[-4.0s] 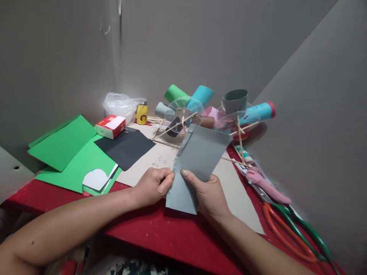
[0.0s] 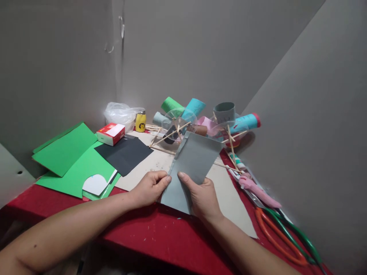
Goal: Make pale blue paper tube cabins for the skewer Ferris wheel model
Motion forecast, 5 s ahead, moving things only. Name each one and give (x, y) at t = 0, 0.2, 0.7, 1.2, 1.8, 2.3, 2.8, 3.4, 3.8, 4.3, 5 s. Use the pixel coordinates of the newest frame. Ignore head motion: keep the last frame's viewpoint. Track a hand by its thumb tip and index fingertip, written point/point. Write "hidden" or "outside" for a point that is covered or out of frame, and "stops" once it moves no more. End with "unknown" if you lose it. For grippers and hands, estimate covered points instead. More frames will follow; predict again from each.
pale blue paper: (191, 170) (191, 170) (193, 167) (180, 176) (169, 171) (167, 168) (167, 165) (170, 174) (171, 180) (171, 178) (174, 183)
left hand: (174, 178)/(164, 189) (174, 179)/(165, 189) (176, 182)/(168, 193) (166, 162)/(167, 170) (161, 160)/(162, 164) (160, 159)/(161, 162) (162, 160)/(160, 165) (160, 168)/(171, 160) (155, 175)/(177, 167) (158, 176)/(173, 168) (173, 186)/(170, 190)
right hand: (179, 173)/(179, 174) (180, 174)/(179, 173) (184, 168)/(184, 166) (175, 175)/(172, 176) (182, 174)/(187, 155) (175, 194)/(172, 184) (176, 174)/(171, 176) (178, 173)/(173, 177) (179, 173)/(173, 175) (183, 167)/(175, 172) (179, 184)/(176, 179)

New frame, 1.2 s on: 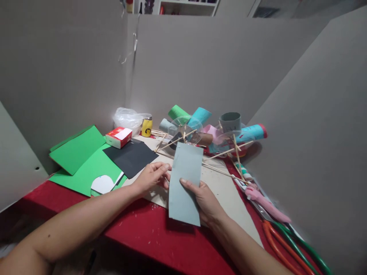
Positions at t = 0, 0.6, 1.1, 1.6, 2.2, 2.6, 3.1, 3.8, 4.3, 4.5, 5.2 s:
pale blue paper: (186, 182) (175, 176) (174, 172) (173, 169) (176, 179) (176, 185) (177, 183) (179, 188) (187, 186) (187, 186) (183, 185)
left hand: (173, 167)/(173, 174) (168, 164)/(168, 169) (167, 163)/(167, 167) (169, 165)/(166, 169) (166, 173)/(177, 165) (161, 179)/(183, 172) (164, 180)/(179, 173) (179, 190)/(175, 195) (174, 176)/(176, 179) (173, 179)/(174, 185) (170, 180)/(171, 184)
right hand: (181, 180)/(177, 181) (188, 179)/(193, 161) (181, 198)/(178, 189) (182, 179)/(177, 181) (184, 178)/(179, 182) (185, 178)/(179, 180) (189, 173)/(181, 177) (185, 189)/(181, 185) (185, 186)/(187, 181) (186, 185)/(189, 181) (181, 191)/(181, 188)

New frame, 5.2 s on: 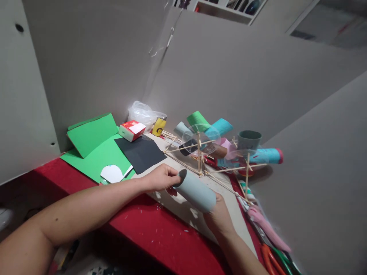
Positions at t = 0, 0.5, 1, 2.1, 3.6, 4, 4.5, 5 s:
pale blue paper: (196, 191) (192, 185) (187, 183) (193, 182) (196, 176) (194, 177) (190, 161) (187, 163)
left hand: (184, 182)/(184, 187) (184, 183)/(184, 186) (176, 184)/(177, 189) (181, 186)/(176, 190) (184, 187)/(186, 180) (185, 187)/(183, 188) (186, 166)/(179, 174) (183, 165)/(176, 170)
right hand: (191, 196)/(192, 193) (197, 190)/(194, 190) (200, 187)/(201, 198) (199, 187)/(197, 190) (197, 185)/(200, 188) (195, 187)/(199, 190) (199, 178)/(199, 186) (208, 176)/(201, 180)

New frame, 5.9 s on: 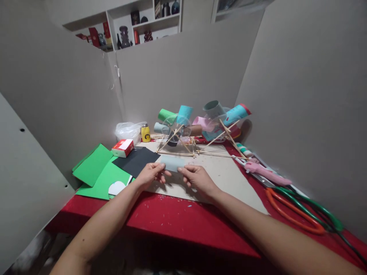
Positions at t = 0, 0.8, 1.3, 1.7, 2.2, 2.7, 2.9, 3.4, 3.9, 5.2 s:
pale blue paper: (173, 163) (173, 164) (171, 165) (164, 162) (168, 153) (168, 156) (167, 156) (164, 154) (162, 154) (165, 159)
left hand: (167, 165)/(168, 173) (169, 165)/(168, 168) (164, 160)/(165, 167) (158, 157)/(158, 163) (160, 152)/(158, 156) (159, 155)/(157, 158) (158, 156)/(156, 158) (157, 154)/(154, 157) (154, 153)/(151, 155) (162, 158)/(162, 162)
right hand: (177, 169)/(183, 178) (178, 167)/(186, 178) (188, 159)/(182, 166) (186, 162)/(180, 166) (185, 147)/(182, 149) (179, 148)/(175, 150) (183, 148)/(176, 151) (181, 152)/(177, 150) (180, 152)/(176, 150) (167, 162)/(172, 166)

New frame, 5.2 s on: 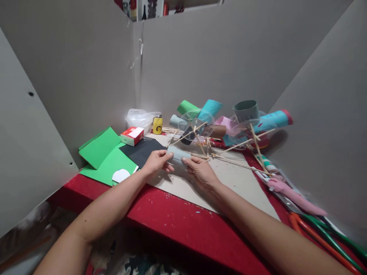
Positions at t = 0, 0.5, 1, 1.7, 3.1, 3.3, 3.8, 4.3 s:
right hand: (182, 158)/(185, 163) (187, 155)/(187, 157) (188, 161)/(181, 153) (190, 152)/(190, 147) (185, 156)/(184, 156) stops

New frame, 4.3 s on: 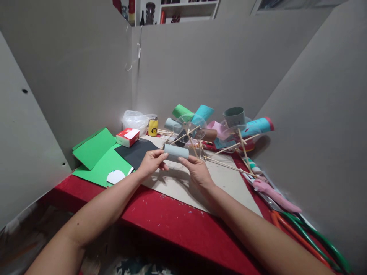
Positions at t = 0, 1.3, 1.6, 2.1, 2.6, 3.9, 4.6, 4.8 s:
pale blue paper: (177, 154) (172, 168) (174, 170) (173, 172) (175, 150) (173, 153) (170, 156) (171, 156)
left hand: (171, 154)/(171, 157) (160, 152)/(161, 155) (161, 152)/(163, 155) (162, 155)/(164, 157) (161, 149)/(162, 152) (170, 152)/(166, 156) (169, 153)/(169, 155) (169, 153)/(170, 155)
right hand: (178, 159)/(177, 156) (176, 168)/(182, 172) (178, 171)/(185, 174) (178, 175)/(185, 177) (178, 150)/(179, 148) (176, 155)/(173, 153) (174, 158)/(172, 155) (174, 158)/(172, 155)

